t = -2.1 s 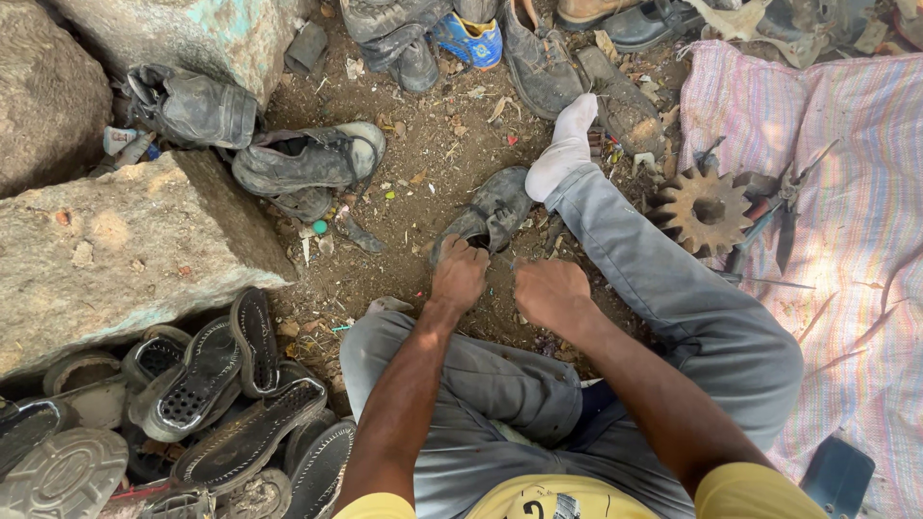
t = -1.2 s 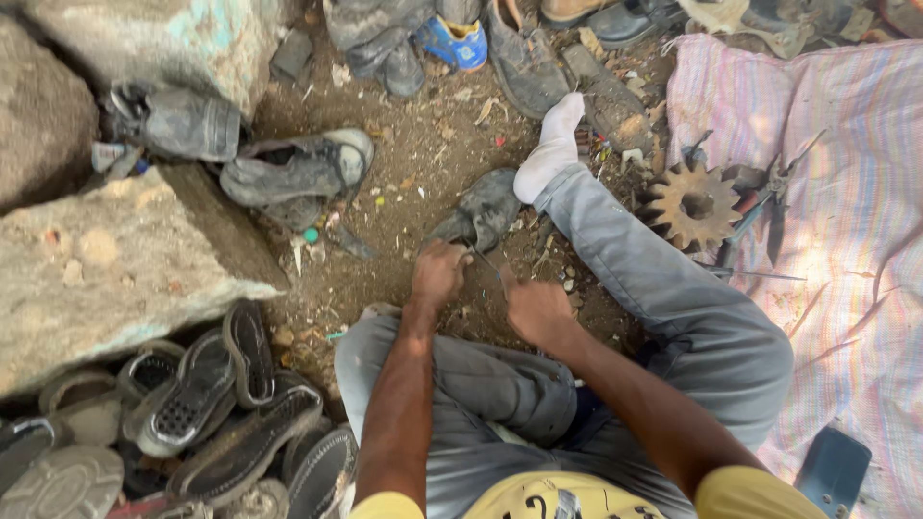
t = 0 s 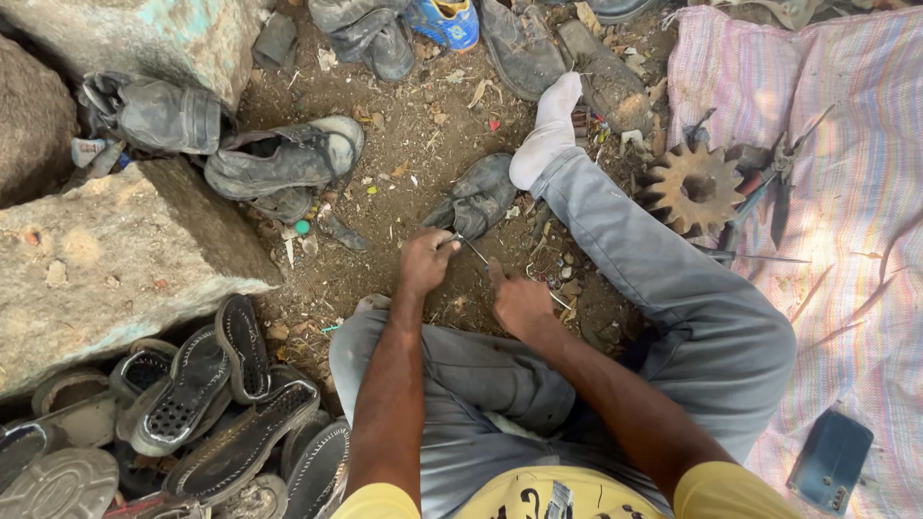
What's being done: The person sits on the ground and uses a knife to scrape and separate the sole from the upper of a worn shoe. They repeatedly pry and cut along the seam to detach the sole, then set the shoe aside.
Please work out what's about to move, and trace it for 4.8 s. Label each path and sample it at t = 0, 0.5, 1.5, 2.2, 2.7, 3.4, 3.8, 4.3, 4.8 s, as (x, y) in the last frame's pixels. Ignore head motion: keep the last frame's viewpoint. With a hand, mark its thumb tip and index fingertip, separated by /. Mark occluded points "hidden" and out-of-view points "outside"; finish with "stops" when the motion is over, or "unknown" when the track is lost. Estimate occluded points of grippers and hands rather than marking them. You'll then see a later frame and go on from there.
worn dusty black shoe: (476, 200) (476, 197) (480, 200) (487, 207) (497, 214) (503, 219) (501, 204) (483, 182) (475, 180)
metal knife: (477, 255) (476, 255) (475, 280) (490, 298) (490, 303) (496, 320) (518, 295) (534, 265) (523, 270)
left hand: (459, 244)/(453, 239) (460, 242)/(457, 236) (463, 239)/(460, 236) (481, 247)/(484, 244) (479, 243)/(480, 244) (496, 299)/(493, 277) (510, 269)/(512, 267) (530, 231)/(527, 231) (524, 229)/(513, 231)
right hand: (502, 297)/(497, 257) (480, 272)/(479, 260) (477, 304)/(479, 294) (485, 322)/(484, 323) (486, 324)/(485, 328) (496, 334)/(487, 331) (519, 315)/(515, 312) (532, 280)/(531, 270) (521, 291)/(518, 289)

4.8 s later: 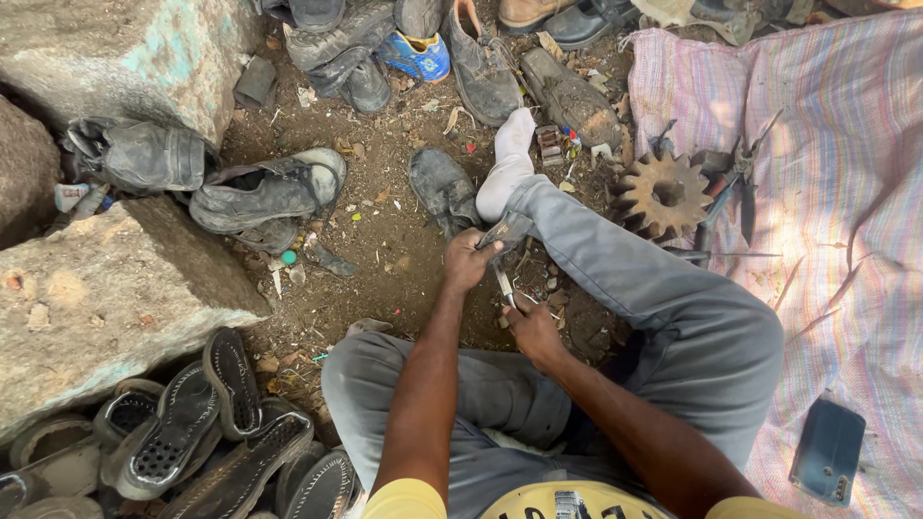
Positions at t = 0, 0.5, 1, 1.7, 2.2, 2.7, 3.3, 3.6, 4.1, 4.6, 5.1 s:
worn dusty black shoe: (451, 200) (454, 198) (455, 195) (454, 200) (457, 203) (439, 239) (440, 261) (432, 261) (424, 268) (427, 275) (441, 257)
metal knife: (505, 284) (497, 275) (490, 279) (477, 261) (478, 312) (509, 322) (509, 313) (492, 263) (481, 273) (484, 259) (485, 262)
left hand: (502, 244)/(492, 247) (496, 242)/(490, 247) (482, 229)/(478, 229) (460, 212)/(461, 208) (469, 257)/(485, 236) (475, 251)/(473, 245) (483, 246)/(469, 240) (473, 241)/(465, 236) (467, 237)/(460, 233) (461, 226)/(453, 237) (460, 229)/(454, 224)
right hand: (504, 304)/(501, 303) (497, 290)/(491, 291) (484, 296)/(489, 278) (468, 281)/(466, 272) (490, 341)/(488, 332) (519, 350)/(521, 342) (516, 337)/(518, 323) (500, 290)/(500, 272) (488, 299)/(488, 280) (483, 272)/(480, 256) (489, 282)/(489, 261)

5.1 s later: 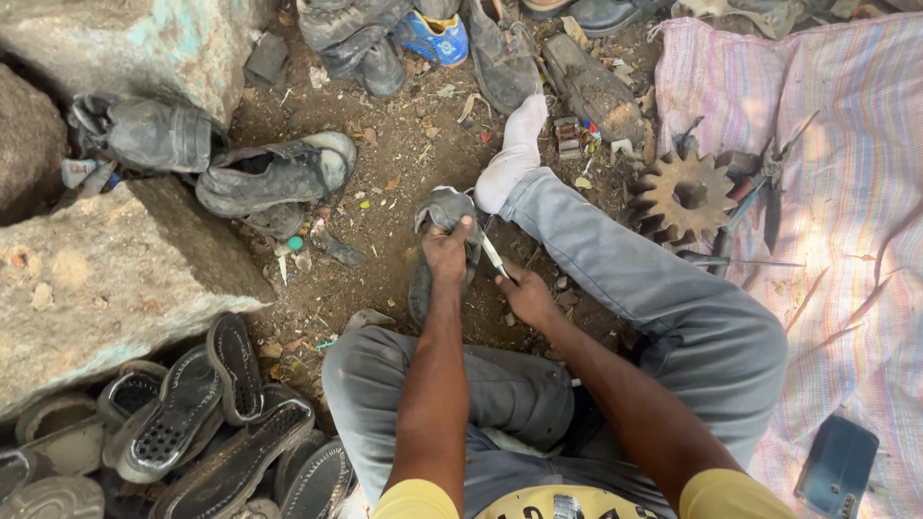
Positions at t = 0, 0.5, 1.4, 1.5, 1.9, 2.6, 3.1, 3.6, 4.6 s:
worn dusty black shoe: (447, 248) (448, 249) (461, 251) (464, 245) (472, 249) (472, 256) (472, 255) (473, 263) (484, 264)
metal knife: (492, 255) (483, 260) (508, 319) (521, 297) (493, 271) (488, 315) (482, 318) (485, 339) (495, 386)
left hand: (468, 220)/(462, 215) (442, 218)/(434, 209) (480, 260)/(462, 268) (477, 259)/(461, 269) (483, 259)/(465, 274) (470, 259)/(461, 272) (464, 257)/(463, 275) (455, 258)/(454, 276) (451, 263)/(451, 273)
right hand: (495, 276)/(496, 255) (482, 280)/(484, 264) (519, 349)/(519, 319) (528, 331)/(531, 303) (496, 282)/(496, 261) (499, 335)/(494, 324) (490, 336)/(486, 324) (481, 360)/(476, 360) (507, 410)/(505, 406)

